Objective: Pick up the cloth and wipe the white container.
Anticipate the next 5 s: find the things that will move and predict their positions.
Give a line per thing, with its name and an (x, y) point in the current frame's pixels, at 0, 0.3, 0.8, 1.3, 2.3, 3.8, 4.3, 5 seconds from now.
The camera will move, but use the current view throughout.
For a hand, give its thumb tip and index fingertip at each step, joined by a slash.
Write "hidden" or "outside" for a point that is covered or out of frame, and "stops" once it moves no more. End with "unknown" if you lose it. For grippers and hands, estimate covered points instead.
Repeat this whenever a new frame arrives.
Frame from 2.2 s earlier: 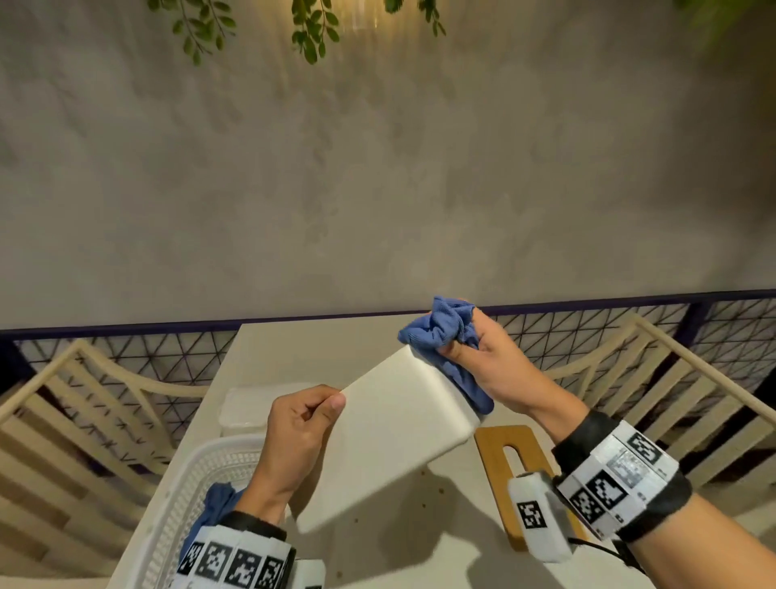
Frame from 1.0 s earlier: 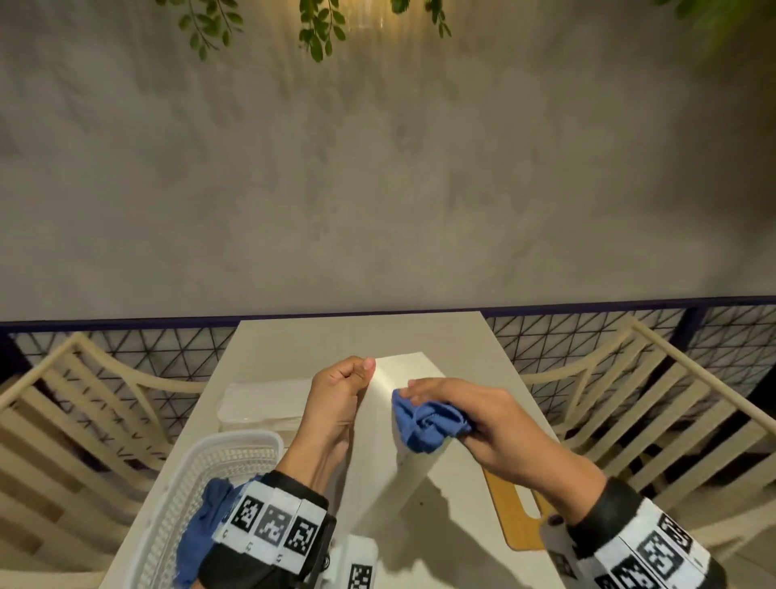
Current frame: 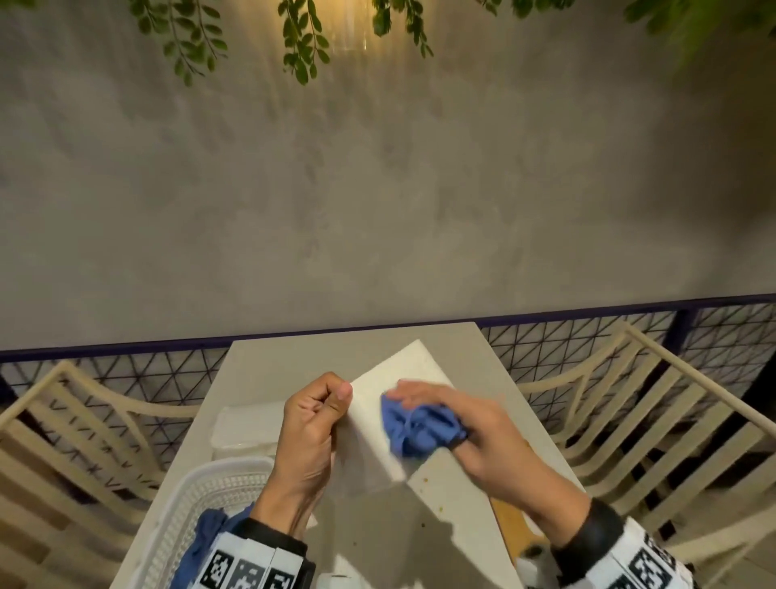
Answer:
blue cloth: (420, 427) (411, 455) (436, 395) (386, 460) (408, 370) (497, 405) (473, 412) (436, 407)
white rectangular container: (378, 423) (381, 415) (402, 445) (397, 400) (417, 466) (402, 420) (395, 419) (389, 469)
left hand: (361, 384)/(354, 413) (348, 395)/(348, 414) (360, 401)/(355, 422) (365, 383)/(351, 409) (392, 420)/(390, 437) (318, 386)/(343, 397) (326, 379)/(347, 402) (372, 414)/(350, 453)
right hand: (429, 420)/(394, 401) (419, 448)/(381, 433) (438, 402)/(415, 373) (395, 453)/(351, 433) (399, 381)/(396, 360) (485, 397)/(494, 378) (460, 406)/(469, 381) (430, 426)/(417, 392)

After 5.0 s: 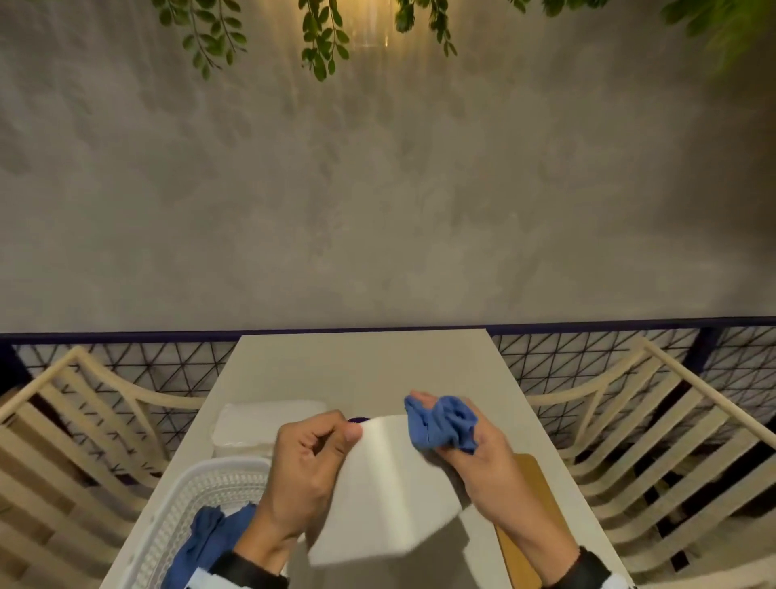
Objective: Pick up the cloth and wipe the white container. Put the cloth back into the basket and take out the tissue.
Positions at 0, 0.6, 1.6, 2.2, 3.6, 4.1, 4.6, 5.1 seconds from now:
blue cloth: (440, 424) (454, 454) (360, 478) (426, 404) (488, 495) (490, 495) (386, 532) (210, 545)
white rectangular container: (386, 489) (371, 487) (419, 414) (384, 439) (402, 506) (400, 499) (390, 492) (390, 492)
left hand: (370, 433)/(345, 471) (302, 438)/(285, 470) (333, 390)/(313, 437) (318, 410)/(303, 447) (353, 546)/(355, 549) (354, 529)/(354, 517) (389, 530)/(378, 468) (196, 535)/(189, 493)
right hand: (432, 443)/(420, 407) (461, 461)/(431, 442) (363, 471)/(334, 443) (432, 417)/(409, 373) (481, 514)/(481, 493) (473, 497)/(477, 485) (369, 525)/(385, 494) (220, 521)/(210, 529)

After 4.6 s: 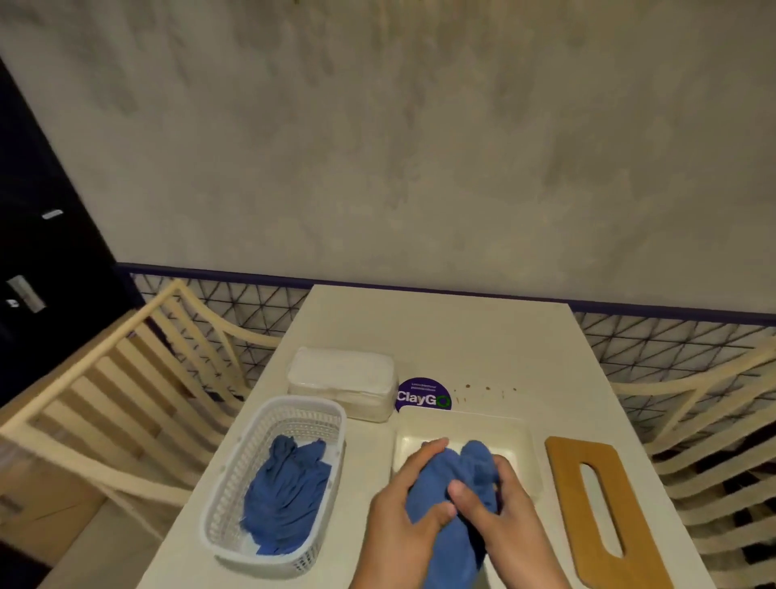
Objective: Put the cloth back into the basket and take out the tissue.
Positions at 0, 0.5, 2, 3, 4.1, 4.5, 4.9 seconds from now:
blue cloth: (455, 498) (285, 471) (284, 495) stops
clear plastic tissue pack: (343, 381) (343, 381) (357, 314) (467, 578) (462, 581) (453, 585) (467, 580)
left hand: (461, 498)/(458, 437) (275, 460)/(269, 423) (304, 297)/(293, 296) (401, 571)/(388, 525) (419, 571)/(408, 500) (437, 551)/(453, 542) (411, 508)/(422, 500)
right hand: (440, 489)/(458, 462) (295, 452)/(287, 458) (396, 301)/(421, 300) outside/(546, 563) (464, 586)/outside outside/(452, 545) (537, 522)/(531, 521)

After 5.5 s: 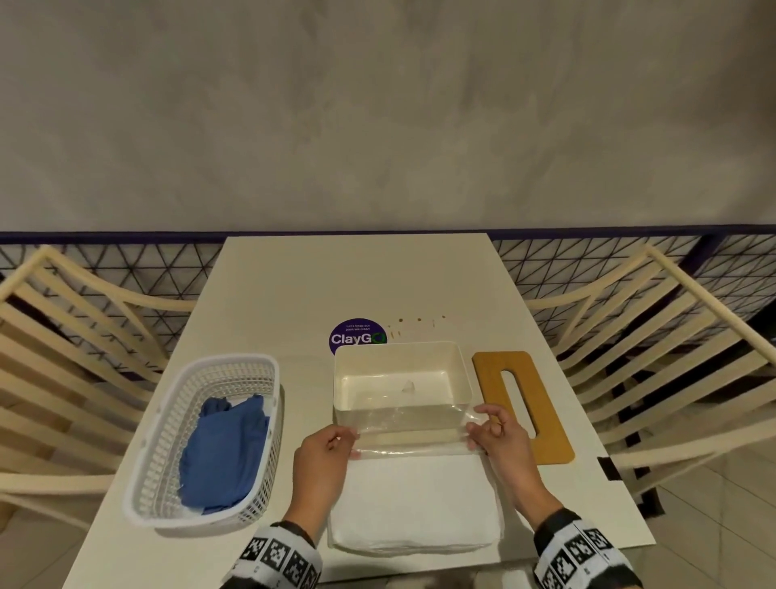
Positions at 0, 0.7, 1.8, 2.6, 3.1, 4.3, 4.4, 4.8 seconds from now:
clear plastic tissue pack: (413, 492) (414, 506) (406, 489) (399, 506) (396, 511) (400, 538) (401, 476) (401, 476)
stack of white tissues: hidden hidden hidden (398, 493) (395, 505) (400, 490) (406, 491) (419, 491)
left hand: (350, 431)/(363, 433) (346, 448)/(361, 453) (366, 567)/(348, 446) (370, 566)/(352, 446) (367, 565)/(347, 444) (374, 562)/(334, 431) (376, 536)/(330, 414) (391, 498)/(376, 440)
right hand: (467, 424)/(470, 411) (453, 425)/(448, 443) (480, 437)/(463, 429) (398, 495)/(394, 461) (403, 515)/(377, 454) (413, 487)/(387, 459) (414, 489)/(390, 457) (425, 492)/(398, 458)

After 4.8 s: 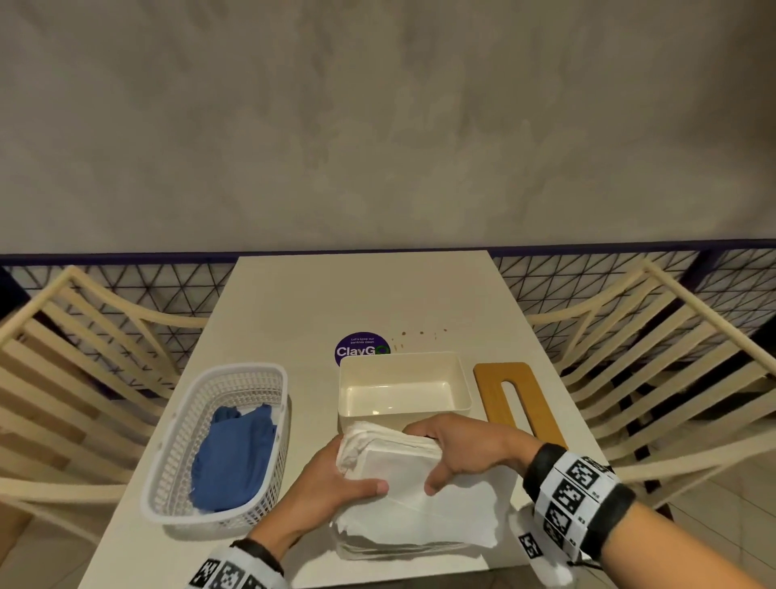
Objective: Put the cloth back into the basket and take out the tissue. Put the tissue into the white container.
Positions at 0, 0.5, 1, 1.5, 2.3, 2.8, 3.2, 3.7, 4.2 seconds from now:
stack of white tissues: (418, 488) (401, 446) (415, 390) (405, 373) (403, 372) (402, 374) (404, 370) (396, 379) (396, 375)
left hand: (391, 493)/(378, 441) (348, 429)/(351, 413) (368, 386)/(365, 369) (366, 358)/(353, 350) (352, 369)/(347, 365) (351, 370)/(342, 346) (358, 356)/(362, 336) (355, 394)/(362, 380) (356, 381)/(359, 374)
right hand: (423, 489)/(398, 457) (460, 459)/(439, 426) (459, 397)/(452, 380) (446, 376)/(448, 351) (446, 378)/(455, 363) (438, 377)/(448, 364) (449, 354)/(439, 334) (442, 389)/(431, 379) (434, 388)/(423, 373)

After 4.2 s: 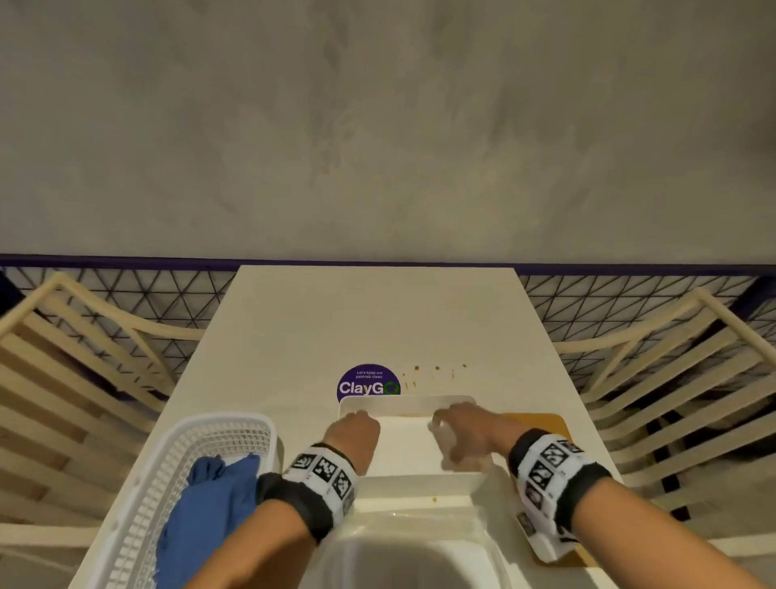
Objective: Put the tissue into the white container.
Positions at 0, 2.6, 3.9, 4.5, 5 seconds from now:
clear plastic tissue pack: (412, 557) outside outside outside outside
stack of white tissues: (406, 446) (428, 570) stops
stack of white tissues: hidden (416, 565) (411, 583) (398, 540) (475, 484)
left hand: (358, 441)/(363, 428) (328, 561)/(297, 533) (367, 514)/(367, 490) (338, 527)/(333, 497) (389, 568)/outside
right hand: (452, 456)/(439, 432) (453, 577)/(395, 509) outside/(403, 548) (446, 523)/(434, 495) (520, 491)/(500, 445)

